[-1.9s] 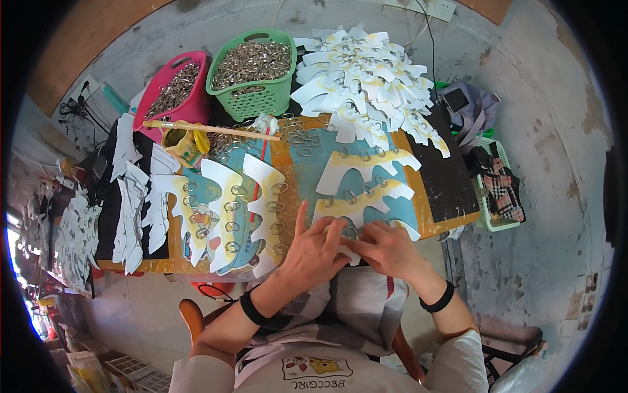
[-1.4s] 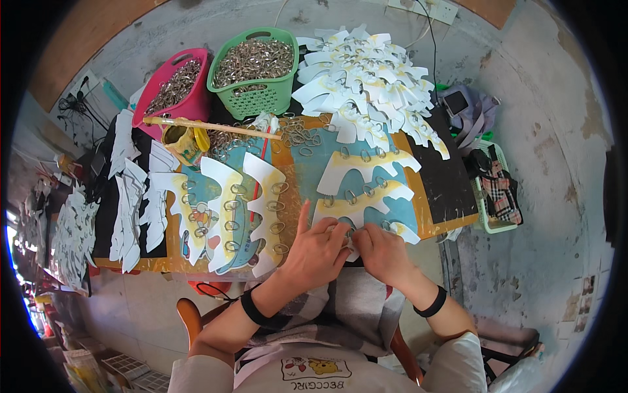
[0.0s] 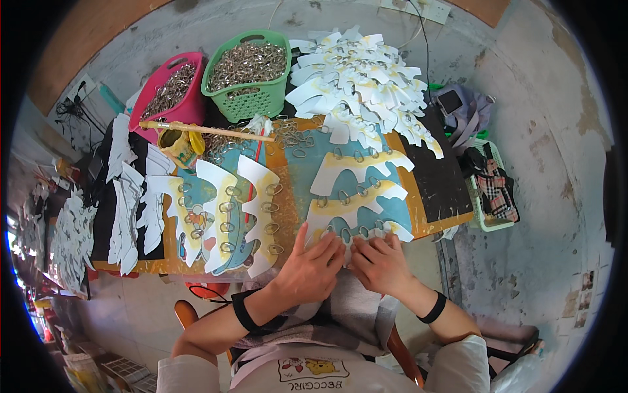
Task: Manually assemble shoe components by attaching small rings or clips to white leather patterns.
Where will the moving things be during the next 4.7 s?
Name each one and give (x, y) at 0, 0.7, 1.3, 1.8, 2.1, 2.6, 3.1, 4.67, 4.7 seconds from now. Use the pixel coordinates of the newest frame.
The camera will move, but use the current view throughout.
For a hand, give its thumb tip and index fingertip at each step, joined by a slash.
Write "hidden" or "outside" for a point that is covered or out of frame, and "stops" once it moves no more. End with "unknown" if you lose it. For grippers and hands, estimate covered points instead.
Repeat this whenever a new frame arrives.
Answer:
white leather pattern piece with metal rings: (361, 241) (358, 244) (351, 246) (345, 242) stops
left hand: (333, 274)/(341, 249) (330, 274)/(343, 250) (324, 252)/(320, 221) (310, 251)/(309, 238) (316, 249)/(330, 236) (314, 252)/(329, 241) (308, 256)/(317, 248) (312, 274)/(320, 256) (313, 275)/(320, 257)
right hand: (354, 265)/(355, 252) (350, 245)/(352, 233) (355, 251)/(350, 230) (352, 252)/(340, 240) (352, 252)/(341, 240) (352, 254)/(341, 243) (349, 254)/(339, 243) (343, 269)/(340, 257) (343, 269)/(340, 257)

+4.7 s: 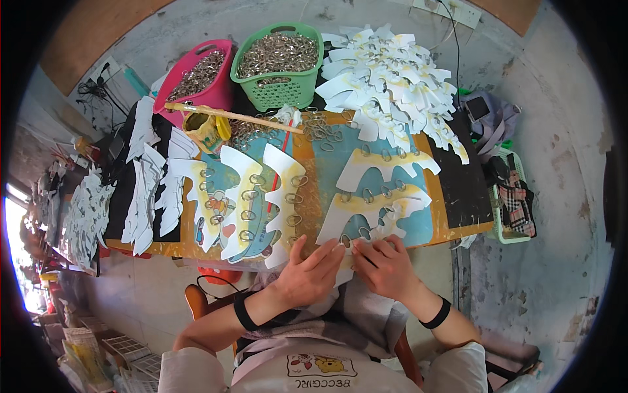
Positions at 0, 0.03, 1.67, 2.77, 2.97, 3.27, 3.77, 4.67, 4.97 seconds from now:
white leather pattern piece with metal rings: (363, 239) (363, 239) (350, 262) (348, 261) (346, 264) (345, 268) (347, 268) (345, 265) (344, 263)
left hand: (330, 270)/(340, 252) (331, 270)/(340, 253) (357, 263)/(363, 254) (357, 264)/(358, 252) (354, 269)/(356, 259) (357, 274)/(357, 261) (344, 248)/(338, 268) (348, 269)/(350, 258) (338, 272)/(342, 270)
right hand: (361, 267)/(359, 255) (361, 267)/(360, 254) (371, 275)/(374, 264) (369, 268)/(371, 259) (367, 272)/(371, 264) (364, 272)/(372, 265) (360, 266)/(366, 260) (363, 255)/(365, 246) (358, 261)/(367, 260)

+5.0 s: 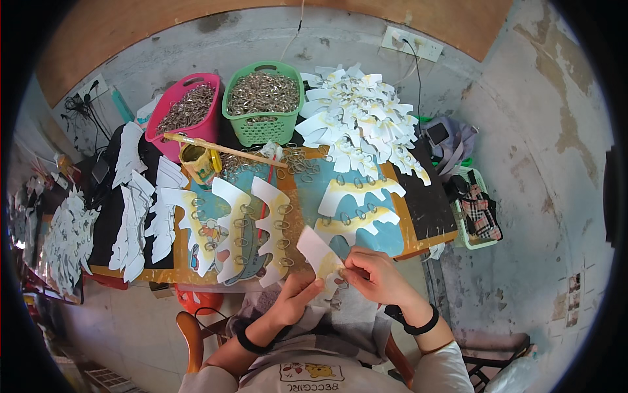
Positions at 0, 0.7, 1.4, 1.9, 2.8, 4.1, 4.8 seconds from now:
white leather pattern piece with metal rings: (332, 276) (326, 279) (316, 286) (319, 284) (322, 286) (304, 279) (454, 172)
left hand: (327, 284)/(330, 283) (336, 283)/(340, 276) (322, 277)/(330, 276) (324, 277)/(330, 275) (314, 266)/(323, 262) (313, 279)/(313, 270) (316, 290)/(315, 277)
right hand: (345, 272)/(352, 270) (343, 284)/(352, 290) (376, 263)/(368, 280) (338, 279)/(346, 284) (327, 284)/(322, 277) (337, 269)/(336, 287) (484, 131)/(467, 114)

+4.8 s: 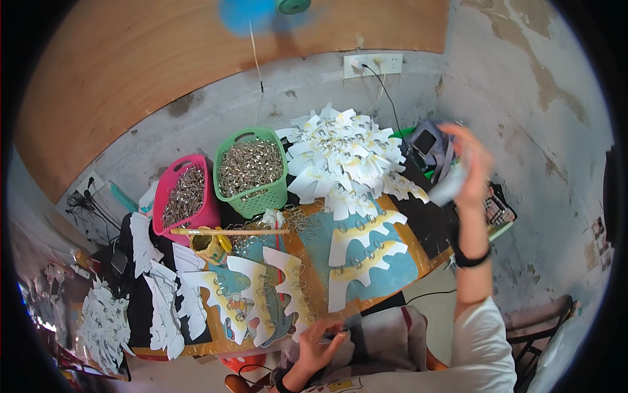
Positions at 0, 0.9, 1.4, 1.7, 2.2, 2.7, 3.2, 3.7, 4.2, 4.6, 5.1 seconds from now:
white leather pattern piece with metal rings: (448, 187) (344, 157) (354, 158) (354, 158) (354, 158) (353, 156) (360, 156) (370, 283) (359, 323) (347, 324) (327, 317)
left hand: (346, 333)/(342, 322) (344, 324)/(337, 301) (281, 345)/(282, 344) (229, 348)/(241, 361) (217, 347)/(227, 354) (206, 339)/(211, 343) (231, 367)/(224, 364) (345, 315)/(330, 291) (348, 343)/(343, 340) (330, 345)/(327, 343) (312, 337)/(305, 339)
right hand: (464, 145)/(444, 130) (335, 136)/(336, 140) (453, 229)/(458, 215) (454, 252)/(470, 234) (450, 241)/(467, 225) (383, 153)/(389, 142) (381, 141)/(380, 141) (373, 278)/(370, 272) (356, 322)/(346, 321) (345, 322)/(331, 321) (333, 329)/(326, 315)

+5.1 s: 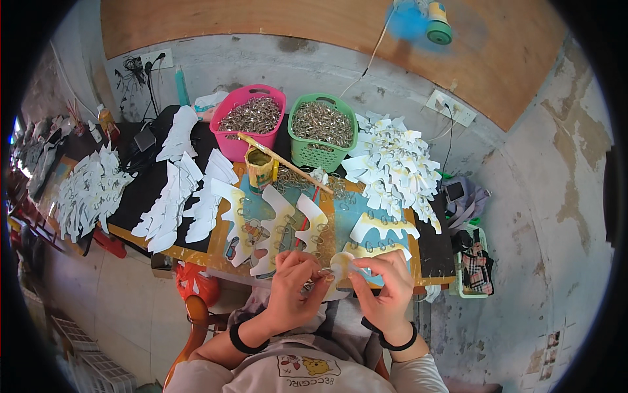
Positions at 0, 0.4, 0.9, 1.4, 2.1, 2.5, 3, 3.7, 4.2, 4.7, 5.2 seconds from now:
white leather pattern piece with metal rings: (336, 273) (331, 275) (329, 272) (329, 270) (324, 277) (324, 281) (328, 281) stops
left hand: (327, 280)/(323, 277) (325, 281)/(325, 275) (322, 275)/(322, 270) (324, 275)/(327, 265) (319, 267)/(317, 265) (322, 265)/(322, 265) (328, 276)/(323, 278) (321, 276)/(314, 278) (322, 278)/(315, 277) (321, 275)/(312, 278) (326, 277)/(319, 278)
right hand: (355, 276)/(362, 258) (340, 273)/(342, 261) (339, 269)/(345, 262) (347, 246)/(352, 238) (330, 272)/(329, 262) (334, 270)/(328, 268) (376, 257)/(350, 247) (336, 259)/(330, 254) (340, 267)/(330, 251) (382, 210)/(376, 216) (343, 260)/(338, 247)

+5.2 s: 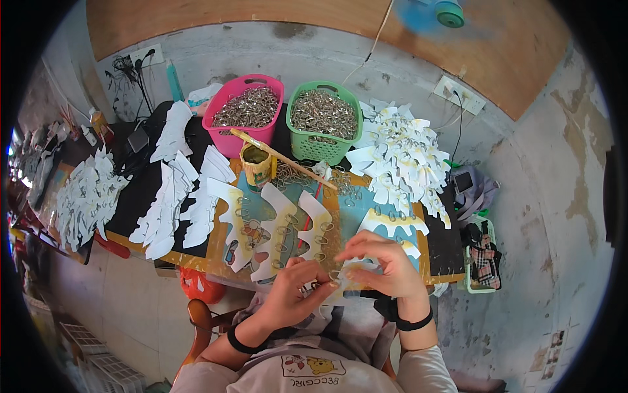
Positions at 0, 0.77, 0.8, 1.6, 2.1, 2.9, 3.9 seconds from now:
white leather pattern piece with metal rings: (336, 285) (333, 283) (333, 283) (329, 287) (328, 279) (328, 272) (322, 276)
left hand: (332, 286)/(325, 287) (328, 284)/(319, 286) (328, 284)/(319, 285) (326, 279)/(329, 277) (316, 267)/(319, 268) (327, 275)/(324, 252) (321, 279)/(304, 247)
right hand: (351, 269)/(345, 255) (409, 226)/(395, 231) (406, 231)/(392, 235) (346, 270)/(336, 264) (350, 271)/(353, 257) (344, 266)/(351, 257) (343, 271)/(342, 264)

